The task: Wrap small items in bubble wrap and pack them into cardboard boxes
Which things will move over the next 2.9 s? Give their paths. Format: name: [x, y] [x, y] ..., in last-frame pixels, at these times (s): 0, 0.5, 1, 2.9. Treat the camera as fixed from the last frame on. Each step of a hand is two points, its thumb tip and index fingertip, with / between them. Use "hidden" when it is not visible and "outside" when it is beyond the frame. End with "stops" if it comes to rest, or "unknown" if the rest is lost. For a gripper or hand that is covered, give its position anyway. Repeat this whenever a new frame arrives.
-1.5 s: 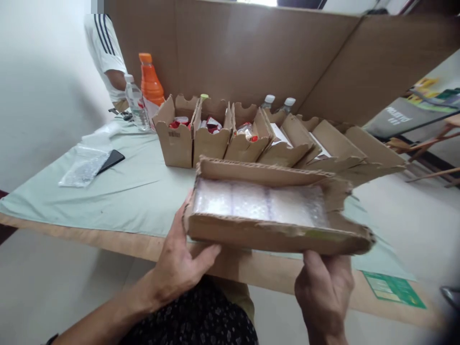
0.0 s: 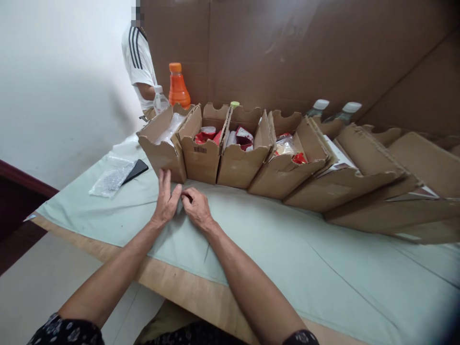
left hand: [179, 185]/[170, 169] [182, 185]/[179, 176] [198, 215]/[194, 201] [324, 280]/[331, 259]
right hand: [183, 196]/[177, 198] [182, 201]/[175, 201] outside outside/[450, 205]

